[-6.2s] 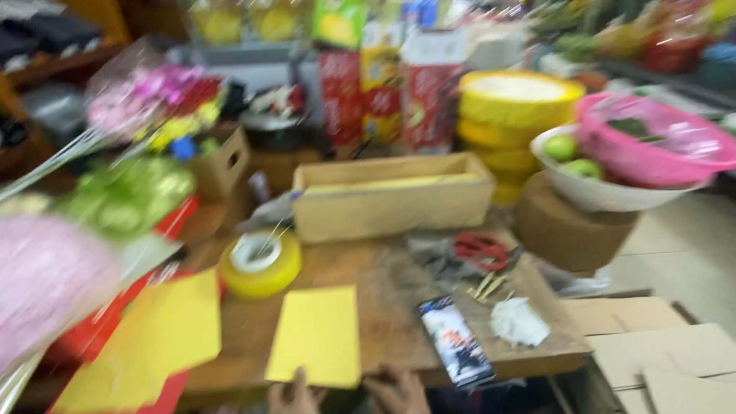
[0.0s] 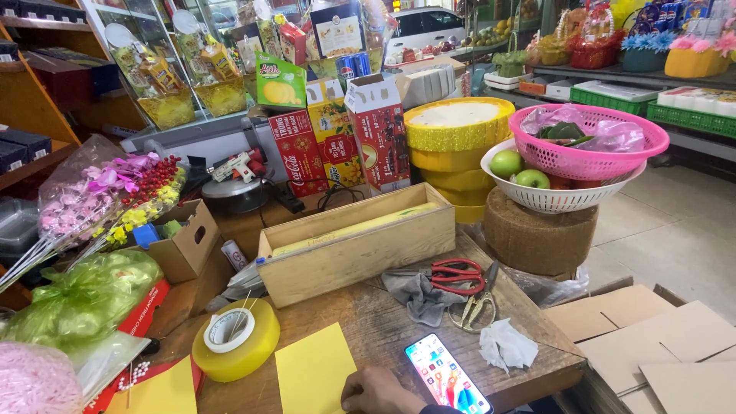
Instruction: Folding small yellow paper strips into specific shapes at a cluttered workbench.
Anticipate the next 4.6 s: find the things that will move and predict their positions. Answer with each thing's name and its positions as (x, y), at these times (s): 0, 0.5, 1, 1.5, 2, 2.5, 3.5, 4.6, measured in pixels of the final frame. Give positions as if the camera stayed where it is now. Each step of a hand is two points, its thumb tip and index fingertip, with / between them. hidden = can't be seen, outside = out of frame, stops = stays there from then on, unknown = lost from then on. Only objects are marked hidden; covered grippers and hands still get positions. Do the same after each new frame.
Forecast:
yellow paper sheet: (315, 374) (320, 364) (320, 367) (318, 358) (310, 376) (311, 376) (313, 375) (317, 374)
right hand: (345, 407)/(345, 402) (352, 401)/(348, 400) (353, 396)/(353, 395) (375, 413)/(367, 385) outside/(341, 406) outside/(343, 409) outside/(357, 403) outside/(366, 397)

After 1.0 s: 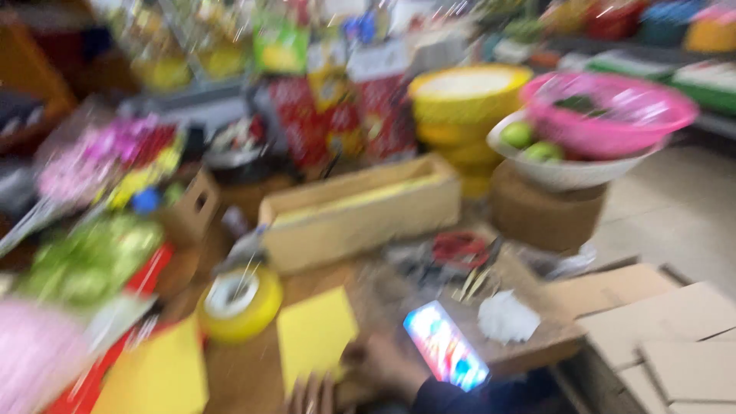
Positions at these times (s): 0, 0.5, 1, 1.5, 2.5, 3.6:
left hand: (356, 400)/(332, 373) (352, 403)/(328, 372) outside/(322, 379) outside/(324, 380) outside/(324, 381) outside/(281, 400)
right hand: (350, 365)/(349, 364) (371, 383)/(364, 356) (342, 404)/(337, 374) (344, 408)/(340, 377) (356, 394)/(354, 372) (363, 394)/(362, 367)

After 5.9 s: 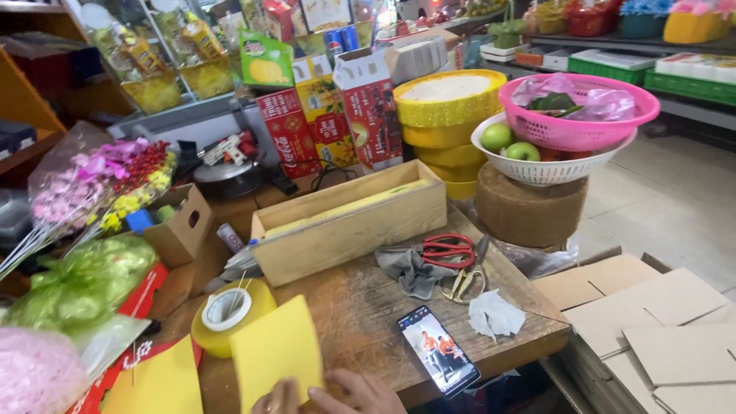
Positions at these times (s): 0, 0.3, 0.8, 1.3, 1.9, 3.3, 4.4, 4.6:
yellow paper sheet: (277, 354) (304, 364) (300, 365) (300, 362) (300, 363) (292, 367) (294, 364) (297, 364)
left hand: (301, 397)/(288, 380) (318, 396)/(317, 377) outside (294, 408)/(297, 405) outside/(299, 407) outside/(299, 408) outside/(283, 413) outside
right hand: outside/(313, 390) (344, 388)/(344, 387) (344, 395)/(342, 387) (334, 380)/(339, 374) (335, 384)/(340, 375) outside/(308, 405) (353, 399)/(347, 382) (354, 400)/(349, 381)

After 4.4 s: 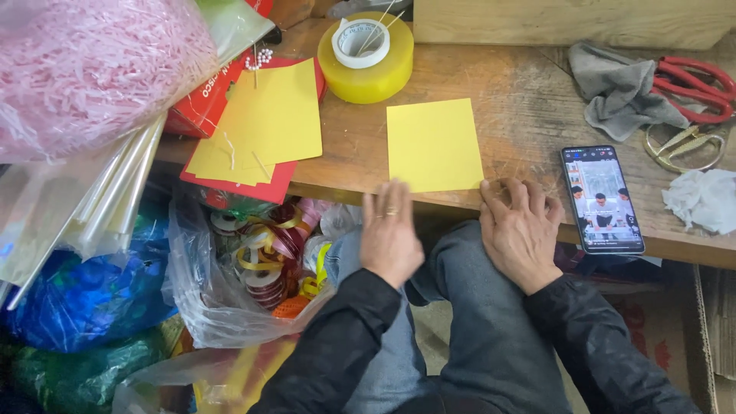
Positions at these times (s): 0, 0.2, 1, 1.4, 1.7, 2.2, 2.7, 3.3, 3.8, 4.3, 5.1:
yellow paper sheet: (434, 145) (436, 147) (440, 164) (450, 134) (449, 148) (447, 149) (446, 147) (446, 147) (445, 148) (447, 147) (445, 153)
left hand: (408, 238)/(406, 186) (405, 241)/(391, 186) (424, 194)/(416, 203) (430, 171)/(438, 165) (448, 192)/(450, 187) (419, 187)/(426, 186) (422, 189)/(425, 186) (421, 190)/(425, 185) (421, 190)/(425, 186) (447, 203)/(444, 192) (415, 215)/(387, 199)
right hand: (485, 209)/(482, 190) (487, 211)/(485, 189) (461, 229)/(454, 205) (501, 196)/(506, 165) (481, 195)/(477, 187) (479, 186)/(477, 177) (478, 182)/(479, 176) (455, 201)/(450, 186) (454, 207)/(451, 190) (490, 206)/(488, 188) (484, 209)/(483, 191)

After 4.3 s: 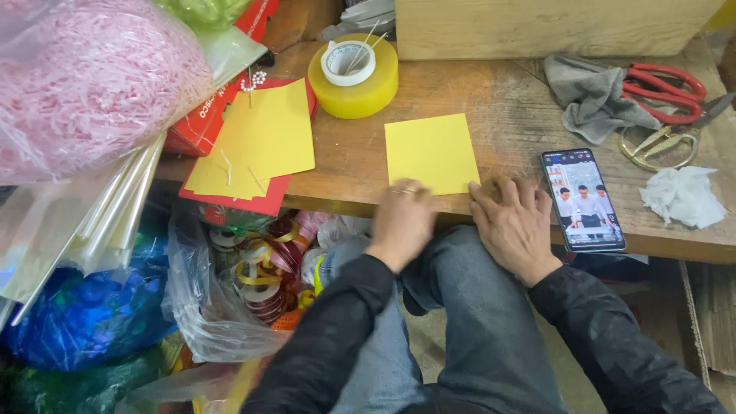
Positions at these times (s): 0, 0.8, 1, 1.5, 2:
yellow paper sheet: (431, 154) (429, 160) (418, 179) (425, 144) (432, 163)
left hand: (434, 208)/(431, 197) (402, 220)/(375, 205) (417, 200)/(413, 218) (398, 176)/(397, 167) (423, 204)/(428, 189)
right hand: (473, 208)/(472, 191) (469, 211)/(467, 194) (453, 235)/(447, 224) (465, 193)/(450, 172) (475, 197)/(465, 189)

